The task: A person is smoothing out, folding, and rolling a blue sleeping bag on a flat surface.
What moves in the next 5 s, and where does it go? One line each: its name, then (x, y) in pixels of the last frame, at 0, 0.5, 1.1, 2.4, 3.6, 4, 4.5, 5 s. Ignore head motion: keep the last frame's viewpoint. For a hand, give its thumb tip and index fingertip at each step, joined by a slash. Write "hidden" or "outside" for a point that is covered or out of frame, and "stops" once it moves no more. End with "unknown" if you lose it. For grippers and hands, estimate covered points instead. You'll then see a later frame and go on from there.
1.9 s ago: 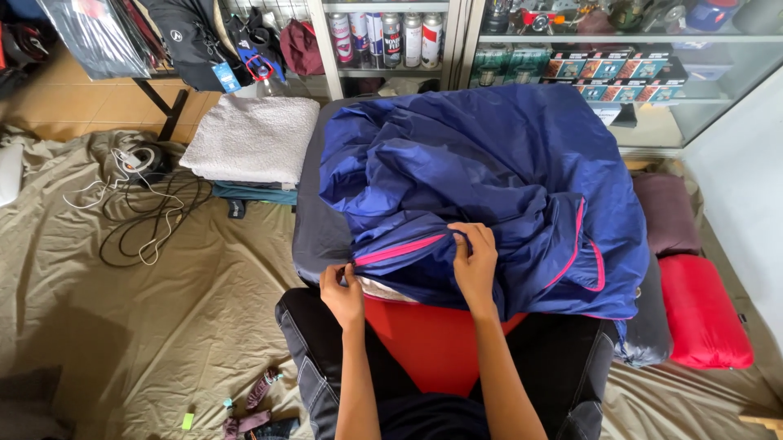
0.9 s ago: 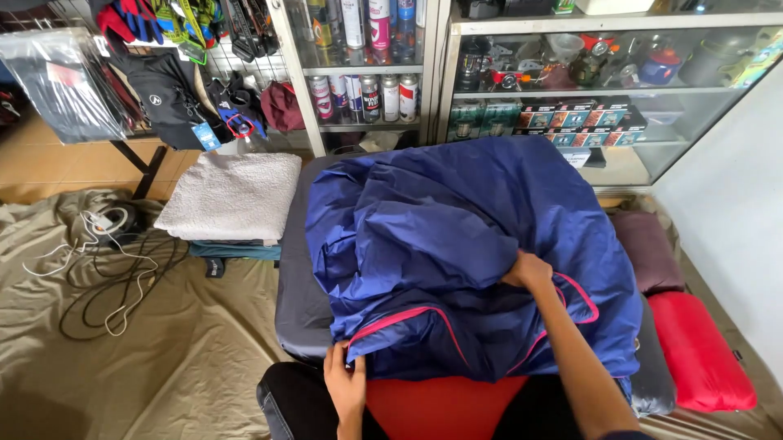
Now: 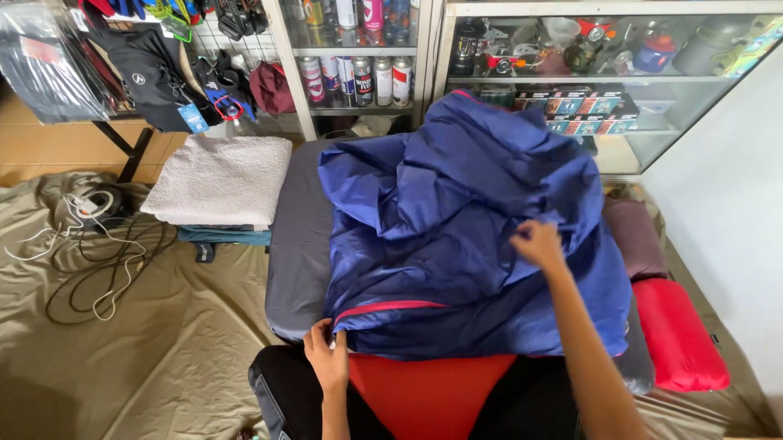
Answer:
left hand: (341, 331)/(330, 321) (343, 326)/(337, 322) (372, 314)/(357, 313) (364, 310)/(356, 307) (383, 295)/(385, 293) (386, 298)/(388, 295) (385, 300)/(389, 296) (375, 297)/(372, 288)
right hand: (513, 238)/(517, 229) (422, 347)/(424, 318) (408, 380)/(409, 358) (449, 291)/(449, 289) (399, 300)/(401, 290) (412, 288)/(409, 295) (416, 295)/(423, 300) (443, 283)/(447, 288)

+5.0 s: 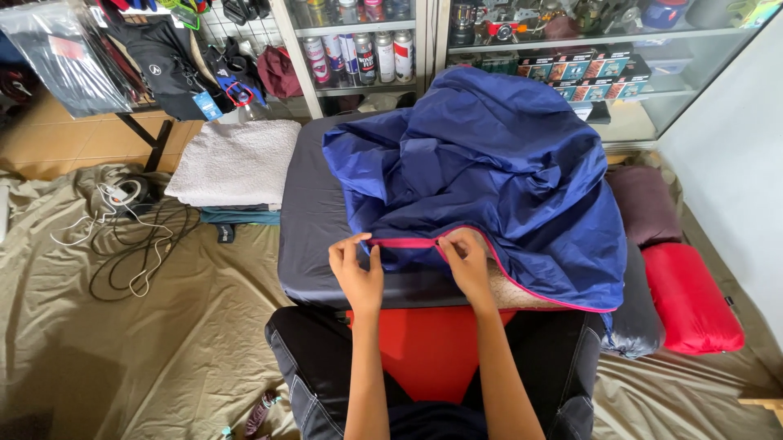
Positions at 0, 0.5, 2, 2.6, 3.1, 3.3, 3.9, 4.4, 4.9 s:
blue sleeping bag with pink zipper: (477, 183) (476, 184) (471, 187) (469, 187) (461, 182) (464, 182) (462, 190) stops
left hand: (373, 246)/(369, 237) (383, 255)/(390, 248) (468, 258)/(471, 238) (446, 258)/(451, 250) (391, 246)/(395, 241) (386, 251)/(389, 242) (545, 280)/(545, 281) (530, 300)/(532, 299) (563, 320)/(572, 308)
right hand: (438, 235)/(443, 240) (406, 252)/(409, 257) (492, 242)/(497, 249) (555, 257)/(560, 264) (583, 269)/(590, 275) (582, 261)/(587, 265) (581, 275)/(591, 278) (608, 307)/(612, 312) (618, 343)/(609, 317)

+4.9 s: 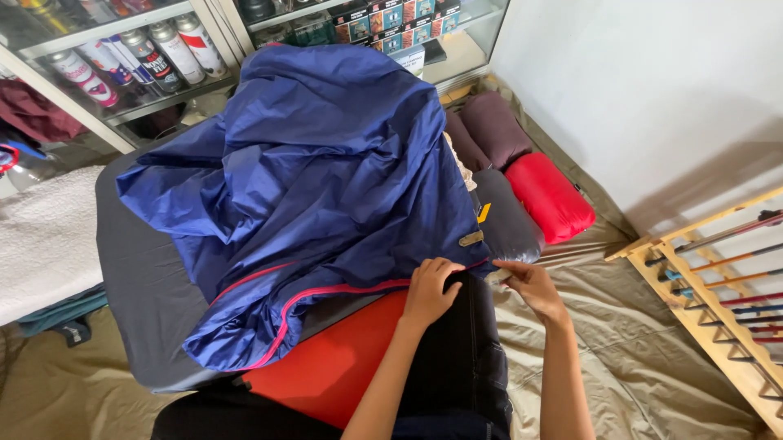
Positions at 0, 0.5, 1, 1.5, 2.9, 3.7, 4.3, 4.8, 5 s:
blue sleeping bag with pink zipper: (316, 196) (314, 197) (315, 198) (319, 195) (294, 223) (310, 230) (298, 217) outside (206, 40)
left hand: (459, 285)/(463, 271) (468, 266)/(465, 257) (439, 269)/(445, 258) (277, 289)/(268, 284) (158, 410)/(120, 373) (158, 425)/(128, 398) (101, 304)/(106, 291) outside outside
right hand: (510, 284)/(496, 263) (480, 237)/(482, 235) (459, 245)/(466, 238) (471, 244)/(478, 231) (417, 162)/(424, 171) (506, 245)/(505, 246) (450, 208)/(448, 216) outside (429, 68)/(432, 63)

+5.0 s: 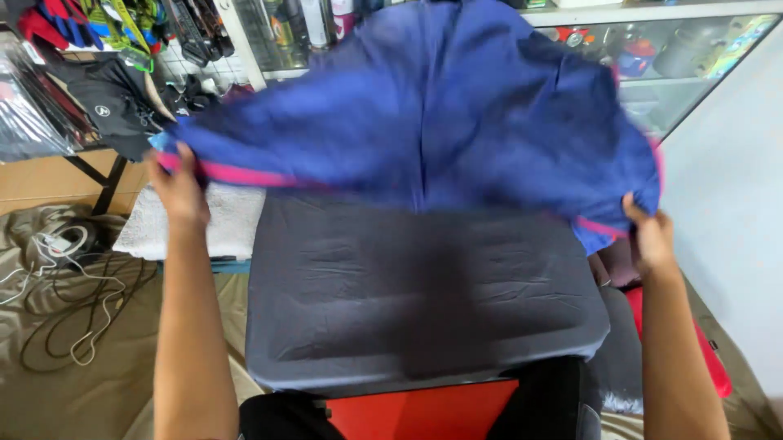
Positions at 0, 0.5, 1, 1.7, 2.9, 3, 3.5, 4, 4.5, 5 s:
blue sleeping bag with pink zipper: (440, 122) (422, 227) (422, 249) (411, 275) (418, 279) (417, 271) (410, 243) (406, 231) (402, 228) (409, 227)
left hand: (179, 143)/(170, 145) (237, 269)/(224, 273) (236, 355)/(233, 355) (252, 357)/(243, 342) (330, 299)/(314, 276) (304, 292)/(289, 272) (359, 226)/(361, 202) (291, 190)/(278, 175) (285, 208)/(292, 199) (283, 189)/(257, 169)
right hand: (623, 195)/(621, 188) (590, 274)/(597, 297) (617, 299)/(626, 312) (605, 296)/(604, 313) (466, 284)/(474, 261) (502, 268)/(515, 248) (413, 213)/(409, 193) (516, 167)/(520, 169) (495, 208)/(497, 206) (474, 155)/(494, 172)

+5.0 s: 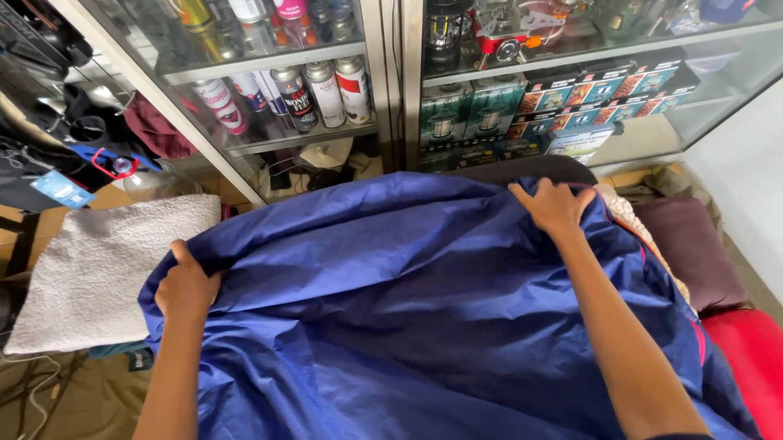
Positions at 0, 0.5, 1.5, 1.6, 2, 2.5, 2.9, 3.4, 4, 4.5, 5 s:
blue sleeping bag with pink zipper: (422, 312) (421, 285) (424, 293) (416, 298) (424, 305) (433, 318) (444, 346) (440, 409) outside outside (433, 436)
left hand: (223, 272)/(173, 248) (178, 260)/(149, 238) (248, 251)/(244, 218) (254, 251)/(247, 235) (212, 199)/(186, 174) (219, 301)/(188, 286) (360, 430)/(355, 387) outside outside outside outside
right hand: (510, 183)/(540, 204) (662, 81)/(677, 113) (582, 169)/(620, 154) (588, 177)/(600, 182) (510, 169)/(535, 134) (585, 245)/(602, 218) (662, 360)/(685, 325) outside outside outside outside

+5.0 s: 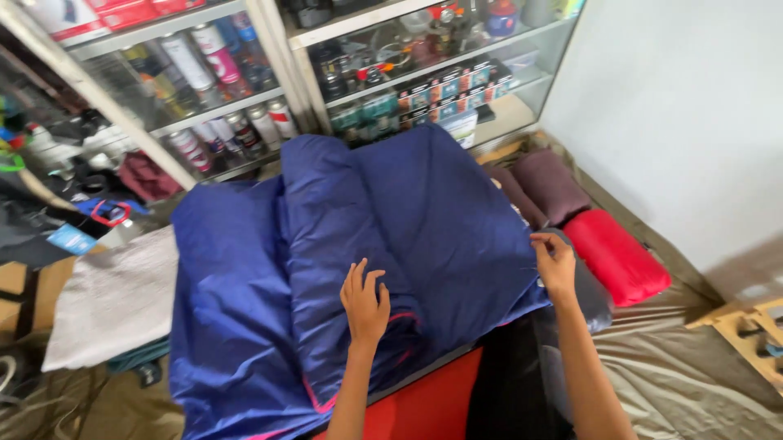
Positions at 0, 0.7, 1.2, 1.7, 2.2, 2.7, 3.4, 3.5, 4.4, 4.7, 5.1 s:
blue sleeping bag with pink zipper: (349, 275) (361, 247) (374, 239) (371, 242) (374, 236) (357, 249) (361, 242) (360, 244) (367, 231) (358, 233) (357, 217)
left hand: (380, 285)/(382, 276) (390, 291)/(398, 282) (394, 282)/(400, 273) (448, 190)/(410, 192) (431, 187)/(397, 197) (403, 223)/(395, 210) (398, 206)/(370, 196) (386, 196)/(371, 199) (427, 164)/(435, 159) (409, 186)/(418, 157) (411, 143)/(417, 141)
right hand: (538, 243)/(531, 238) (529, 216)/(519, 222) (505, 241)/(497, 243) (507, 239)/(505, 227) (534, 237)/(529, 234) (536, 242)/(531, 234) (534, 237)/(526, 235) (530, 234)/(524, 231) (463, 217)/(460, 226) (481, 233)/(483, 232) (492, 224)/(489, 221)

